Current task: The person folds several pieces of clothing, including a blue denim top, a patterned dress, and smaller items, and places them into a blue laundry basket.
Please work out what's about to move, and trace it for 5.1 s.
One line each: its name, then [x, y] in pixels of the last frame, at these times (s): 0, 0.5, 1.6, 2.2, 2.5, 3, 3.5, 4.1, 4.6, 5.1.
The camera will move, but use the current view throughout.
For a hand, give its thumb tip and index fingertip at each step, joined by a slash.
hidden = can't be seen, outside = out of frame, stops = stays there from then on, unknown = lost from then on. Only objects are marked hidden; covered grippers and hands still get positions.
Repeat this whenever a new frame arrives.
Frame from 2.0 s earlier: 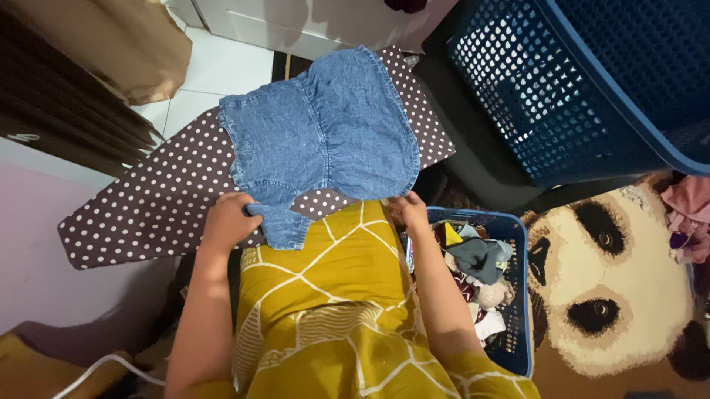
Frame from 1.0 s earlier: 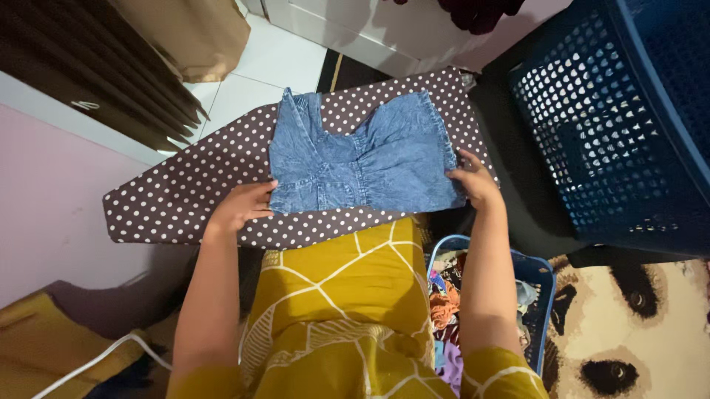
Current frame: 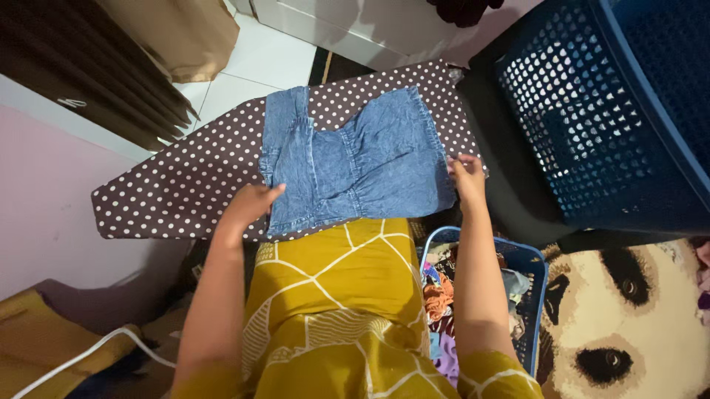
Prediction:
blue denim top: [355, 170] [355, 176] [341, 162] [348, 165] [350, 166] [347, 159] [343, 163] [341, 150] [345, 166] [351, 162]
left hand: [285, 193]/[270, 211] [280, 177]/[270, 149] [278, 211]/[283, 223] [323, 210]/[316, 186] [315, 214]/[315, 188] [322, 209]/[319, 186] [263, 142]/[258, 136] [252, 76]/[245, 75] [252, 180]/[258, 167] [282, 189]/[275, 181]
right hand: [455, 163]/[456, 162] [391, 154]/[392, 141] [357, 187]/[359, 189] [379, 176]/[369, 183] [367, 179]/[366, 173] [356, 194]/[360, 176] [387, 147]/[390, 128] [414, 79]/[415, 76] [426, 194]/[426, 180] [388, 191]/[390, 166]

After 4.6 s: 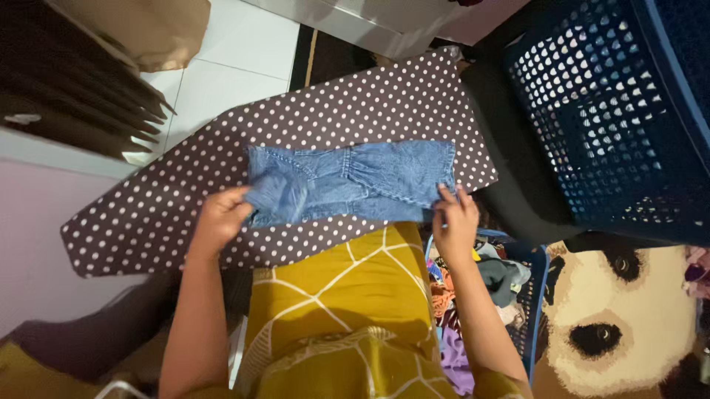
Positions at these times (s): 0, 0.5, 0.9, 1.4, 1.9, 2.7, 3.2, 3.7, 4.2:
blue denim top: [349, 181] [355, 179] [358, 171] [347, 174] [343, 185] [329, 184] [332, 179] [332, 173] [315, 185]
left hand: [250, 205]/[254, 189] [283, 218]/[274, 208] [296, 195]/[304, 184] [290, 157]/[287, 148] [348, 192]/[340, 161] [266, 186]/[260, 164] [256, 198]/[244, 184] [288, 165]/[285, 144] [286, 187]/[290, 175]
right hand: [440, 209]/[439, 195] [398, 208]/[399, 181] [322, 203]/[324, 178] [366, 169]/[375, 153] [365, 178]/[378, 149] [361, 197]/[371, 157] [287, 213]/[280, 197] [292, 217]/[280, 190] [328, 238]/[309, 229]

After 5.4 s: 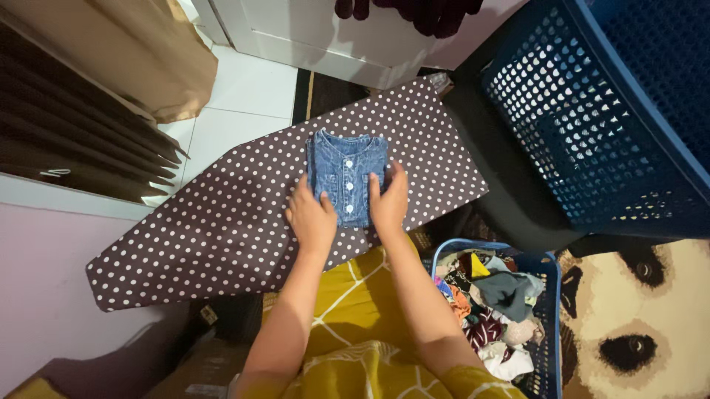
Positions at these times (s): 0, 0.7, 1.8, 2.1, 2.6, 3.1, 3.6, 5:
blue denim top: [348, 180] [335, 189] [166, 256] stops
rust and black batik dress: hidden hidden hidden hidden [631, 268] [631, 268] [559, 274] outside
dark grey and yellow cloth: [504, 293] [504, 293] [504, 293] [504, 293] [541, 292] [536, 308] [494, 332] [494, 332]
left hand: [324, 194]/[308, 185] [328, 204]/[320, 183] [383, 221]/[366, 194] [541, 264]/[550, 240] [569, 264]/[575, 248] [555, 258]/[560, 245] [557, 259]/[562, 248] [545, 284]/[536, 282]
right hand: [374, 174]/[394, 161] [353, 194]/[359, 173] [413, 225]/[421, 202] [505, 263]/[522, 245] [517, 290]/[526, 280] [522, 306]/[528, 302] [503, 279]/[507, 276] [612, 339]/[613, 345]

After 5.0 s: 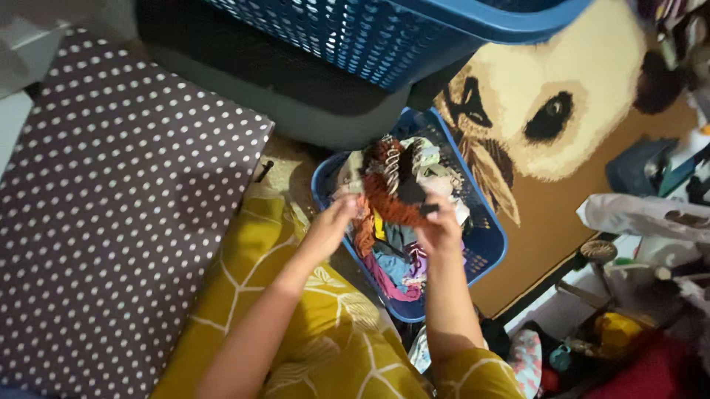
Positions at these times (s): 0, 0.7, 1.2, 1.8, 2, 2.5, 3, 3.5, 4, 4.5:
rust and black batik dress: [388, 186] outside outside outside outside outside outside outside outside outside
left hand: [351, 202]/[358, 198] [194, 302]/[198, 267] [39, 333]/[81, 312] [38, 314]/[50, 289] [81, 278]/[77, 262] [71, 222]/[62, 217] [35, 363]/[19, 346] outside outside [52, 354]/[54, 342]
right hand: [430, 214]/[433, 217] [223, 326]/[218, 284] [256, 236]/[272, 241] [39, 241]/outside [170, 243]/[163, 204] [208, 246]/[201, 209] [261, 196]/[254, 186] outside [242, 145]/[236, 134] [262, 139]/[257, 132]

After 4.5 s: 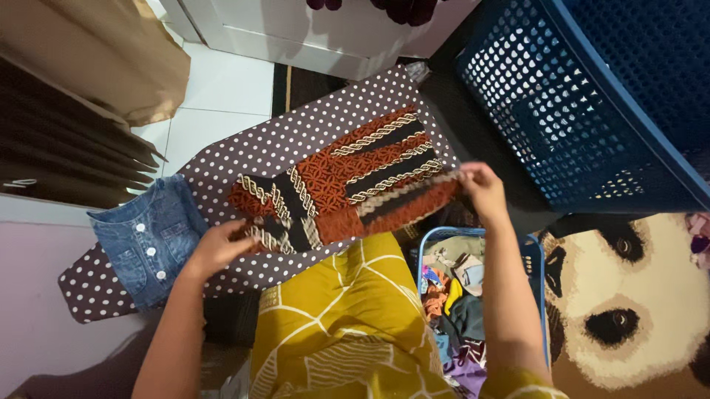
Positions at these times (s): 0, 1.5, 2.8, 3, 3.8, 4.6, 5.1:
rust and black batik dress: [338, 186] [340, 197] [380, 194] [384, 194] [347, 201] [379, 191] [379, 188]
left hand: [255, 242]/[252, 235] [252, 194]/[250, 187] [249, 226]/[246, 215] [298, 210]/[298, 204] [289, 212]/[290, 214] [376, 223]/[375, 201] [385, 233]/[368, 203]
right hand: [462, 177]/[462, 171] [442, 149]/[443, 142] [320, 215]/[317, 200] [364, 213]/[367, 208] [324, 254]/[331, 215] [390, 199]/[390, 195] [401, 203]/[426, 197]

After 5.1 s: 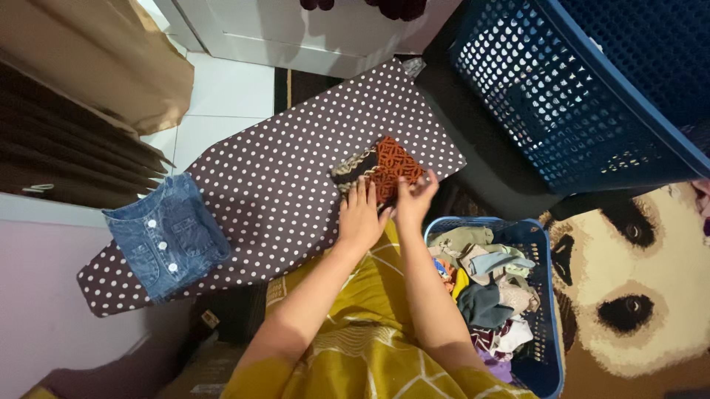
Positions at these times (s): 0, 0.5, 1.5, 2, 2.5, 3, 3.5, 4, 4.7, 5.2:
rust and black batik dress: [380, 170] [379, 181] [238, 209] [245, 246] stops
multicolored patterned garment: [442, 268] [442, 268] [442, 268] [442, 268] [452, 273] [463, 277] [514, 259] [475, 257] [560, 253] [680, 275]
left hand: [388, 209]/[369, 181] [355, 199]/[344, 183] [230, 225]/[212, 210] [479, 224]/[491, 207] [592, 272]/[606, 261] [546, 254]/[550, 244] [520, 247]/[524, 234] [508, 245]/[513, 234] [531, 259]/[539, 244] [499, 253]/[495, 237]
right hand: [402, 180]/[427, 173] [388, 194]/[388, 196] [311, 185]/[314, 173] [488, 220]/[484, 209] [586, 298]/[584, 291] [473, 296]/[473, 284] [543, 279]/[531, 267] [471, 269]/[478, 270] [586, 271]/[581, 262] outside

